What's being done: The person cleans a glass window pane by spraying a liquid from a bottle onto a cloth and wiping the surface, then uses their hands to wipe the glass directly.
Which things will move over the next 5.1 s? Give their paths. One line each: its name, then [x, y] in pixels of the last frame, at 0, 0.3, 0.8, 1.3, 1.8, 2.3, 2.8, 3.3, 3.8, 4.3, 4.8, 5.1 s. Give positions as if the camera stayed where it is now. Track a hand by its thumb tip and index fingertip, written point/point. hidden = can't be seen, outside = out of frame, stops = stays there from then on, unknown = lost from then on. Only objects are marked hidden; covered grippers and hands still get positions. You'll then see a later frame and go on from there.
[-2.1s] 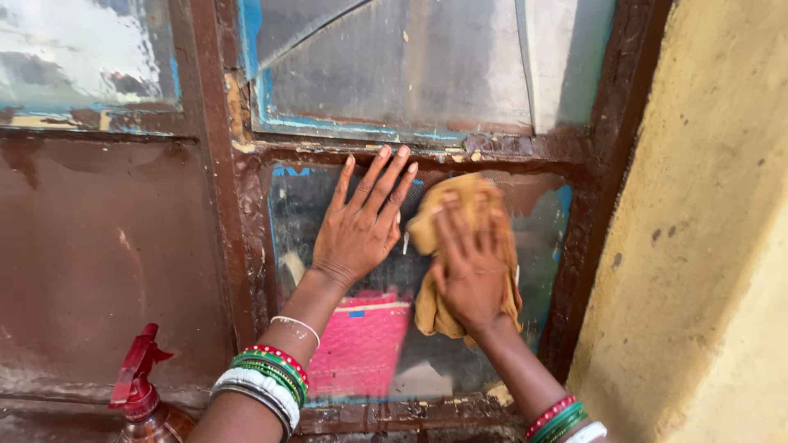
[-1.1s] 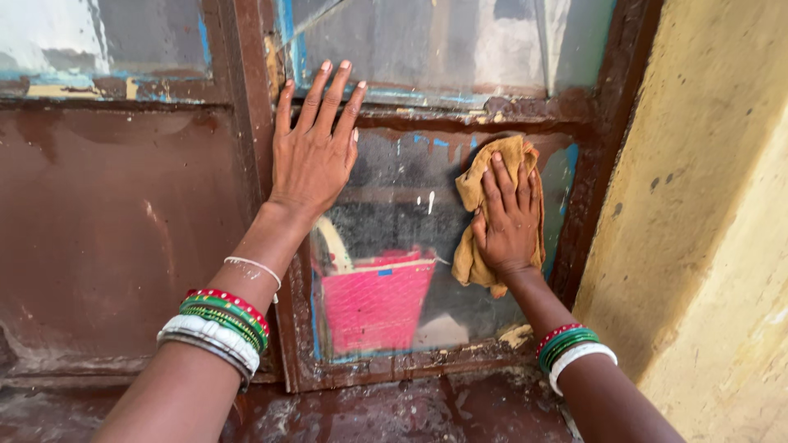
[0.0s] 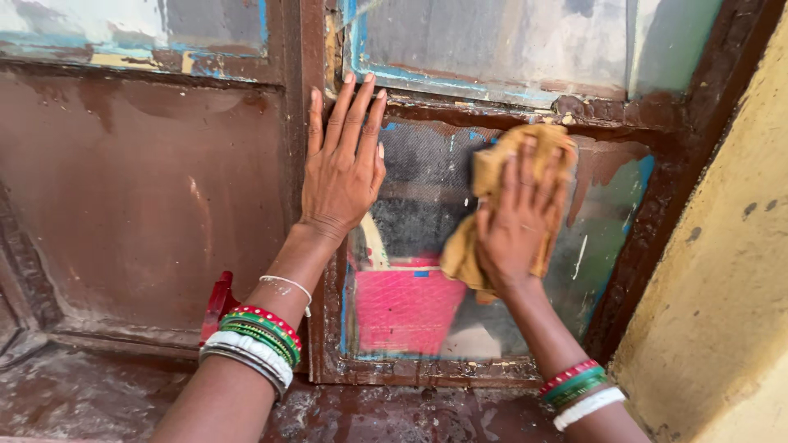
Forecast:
mustard-yellow cloth: [512, 209] [494, 196] [469, 190] [467, 199] [445, 203] [447, 218] [436, 208] [430, 211] [432, 213] [417, 204] [397, 200] [395, 184]
left hand: [376, 146]/[380, 90] [371, 147]/[379, 90] [370, 150]/[380, 89] [368, 153]/[378, 90] [367, 150]/[375, 86] [358, 177]/[358, 118] [350, 168]/[334, 108] [340, 169]/[313, 111] [335, 168]/[312, 108] [333, 171]/[315, 108] [330, 180]/[314, 109] [340, 168]/[316, 113]
right hand: [486, 202]/[514, 150] [468, 197]/[477, 145] [443, 188]/[444, 135] [441, 198]/[448, 145] [421, 204]/[427, 150] [420, 222]/[418, 171] [410, 213]/[407, 160] [395, 217]/[398, 165] [398, 225]/[389, 173] [384, 214]/[370, 161] [361, 206]/[350, 150] [357, 189]/[346, 131]

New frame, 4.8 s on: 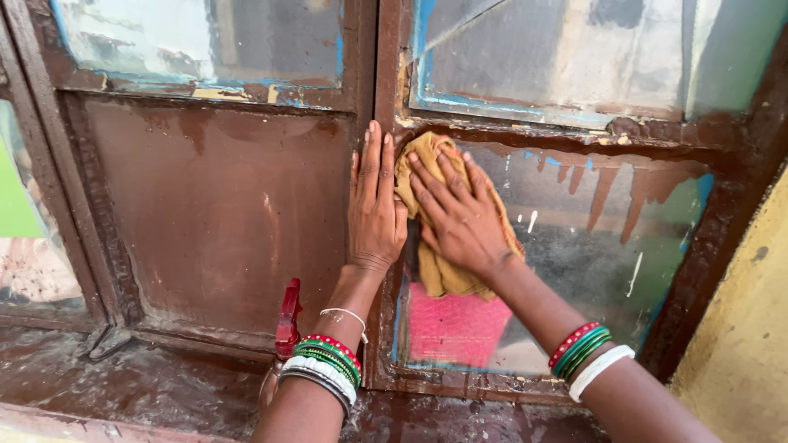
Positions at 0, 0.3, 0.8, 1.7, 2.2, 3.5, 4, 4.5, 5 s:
mustard-yellow cloth: [453, 214] [451, 199] [459, 247] [439, 269] [435, 288] [458, 303] [461, 319] [477, 362] [469, 369]
left hand: [393, 195]/[384, 132] [404, 184]/[385, 135] [409, 185]/[386, 133] [389, 118]/[379, 66] [390, 162]/[372, 107] [392, 258]/[364, 208] [389, 296]/[360, 259] [370, 328]/[361, 297] [369, 336]/[361, 305]
right hand: [418, 219]/[410, 168] [415, 203]/[408, 150] [419, 259]/[412, 217] [411, 283]/[369, 265] [406, 301]/[366, 285] [428, 317]/[397, 293] [433, 339]/[405, 308] [449, 386]/[414, 358] [433, 393]/[405, 359]

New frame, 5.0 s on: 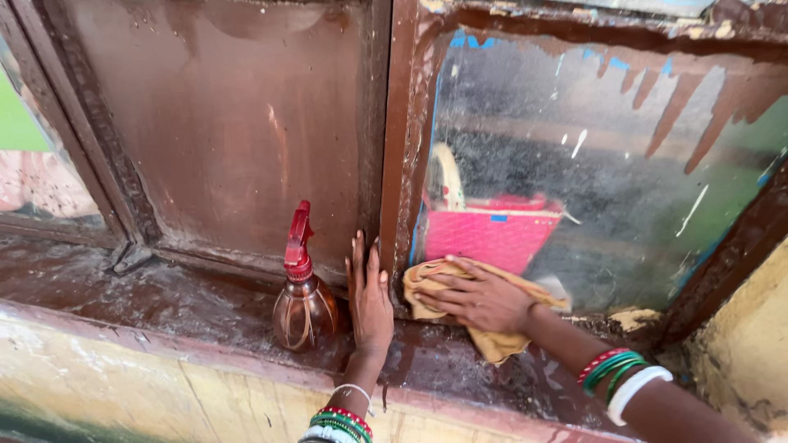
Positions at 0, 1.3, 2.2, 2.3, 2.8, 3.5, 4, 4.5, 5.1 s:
mustard-yellow cloth: [484, 305] [474, 313] [557, 315] [555, 313] [587, 251] [579, 239] [576, 240] [570, 247] [619, 269]
left hand: [381, 269]/[373, 236] [390, 266]/[358, 242] [466, 246]/[465, 205] [489, 227]/[500, 186] [500, 212]/[512, 170] [522, 141]/[542, 88] [519, 146]/[544, 90] [524, 175]/[567, 125] [643, 175]/[705, 140]
right hand: [445, 327]/[418, 293] [442, 331]/[415, 305] [520, 325]/[500, 290] [522, 326]/[501, 289] [549, 244]/[559, 203] [555, 228]/[564, 191] [559, 231]/[567, 201] [551, 240]/[581, 208] [631, 243]/[685, 240]

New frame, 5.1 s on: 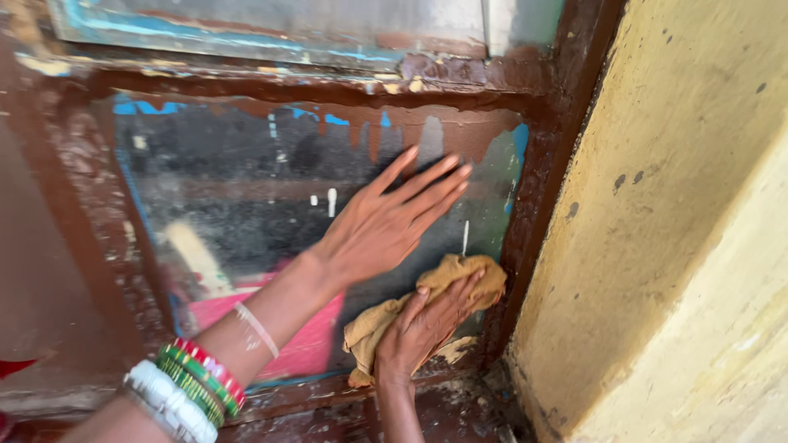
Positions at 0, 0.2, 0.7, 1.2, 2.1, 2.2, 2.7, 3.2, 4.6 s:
mustard-yellow cloth: [425, 315] [442, 283] [450, 289] [428, 334] [428, 311] [424, 341] [421, 335] [418, 331] [432, 313]
left hand: [421, 218]/[461, 179] [438, 209]/[482, 173] [441, 215]/[482, 174] [445, 216]/[485, 171] [450, 231]/[489, 189] [447, 233]/[489, 190] [452, 245]/[492, 204] [454, 246]/[493, 204] [465, 207]/[506, 178]
right hand: [429, 287]/[476, 270] [434, 264]/[471, 236] [447, 266]/[493, 244] [450, 306]/[494, 306] [443, 292]/[480, 276] [444, 323]/[476, 322] [432, 312]/[472, 310] [427, 306]/[465, 297] [436, 280]/[481, 273]

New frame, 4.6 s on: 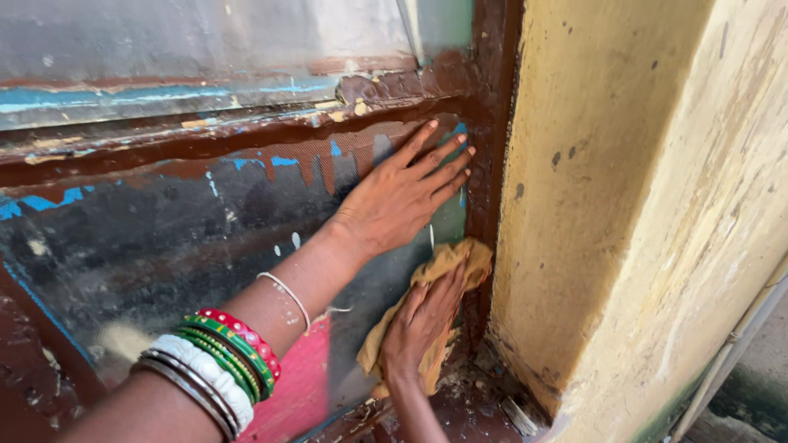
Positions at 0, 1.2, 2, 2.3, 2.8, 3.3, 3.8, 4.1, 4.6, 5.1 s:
mustard-yellow cloth: [427, 314] [425, 305] [454, 315] [467, 298] [474, 265] [480, 241] [480, 217] [477, 234] [484, 212] [490, 179]
left hand: [434, 207]/[463, 171] [436, 206]/[462, 169] [441, 233]/[459, 200] [445, 231]/[467, 197] [452, 226]/[468, 193] [443, 219]/[462, 180] [429, 181]/[454, 120] [428, 191]/[450, 126] [429, 194]/[445, 129] [434, 191]/[443, 143]
right hand: [423, 282]/[458, 262] [409, 286]/[441, 253] [449, 303]/[477, 268] [449, 276]/[471, 244] [443, 248]/[471, 210] [442, 217]/[467, 181] [450, 204]/[474, 153] [450, 211]/[470, 163] [455, 202]/[477, 145] [458, 156]/[481, 107]

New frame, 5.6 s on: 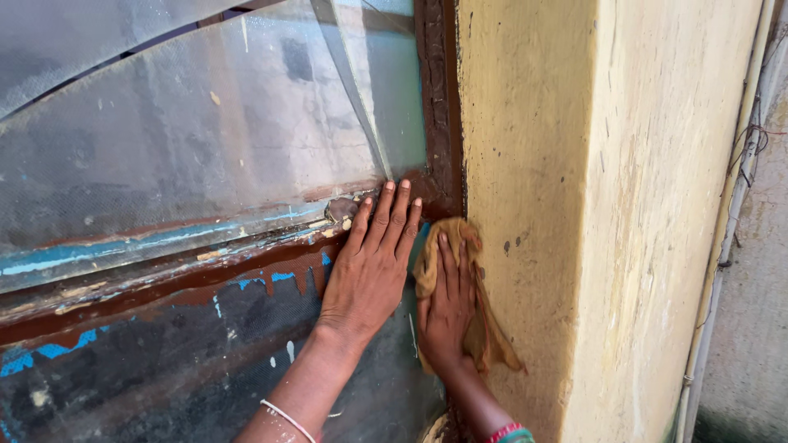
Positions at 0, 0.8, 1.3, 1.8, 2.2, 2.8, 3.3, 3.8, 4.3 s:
mustard-yellow cloth: [458, 295] [450, 311] [452, 332] [461, 339] [464, 378] [457, 343] [458, 429] [450, 370] [462, 418]
left hand: [399, 248]/[411, 194] [405, 254]/[418, 199] [409, 261]/[425, 213] [412, 323]/[432, 275] [422, 374]/[437, 322] [404, 360]/[416, 309] [402, 363]/[423, 307] stops
right hand: [428, 285]/[440, 242] [421, 294]/[438, 255] [427, 319]/[440, 276] [433, 329]/[446, 289] [437, 373]/[447, 331] [426, 325]/[441, 289] [429, 403]/[449, 373] [424, 361]/[435, 326] [430, 406]/[448, 378]

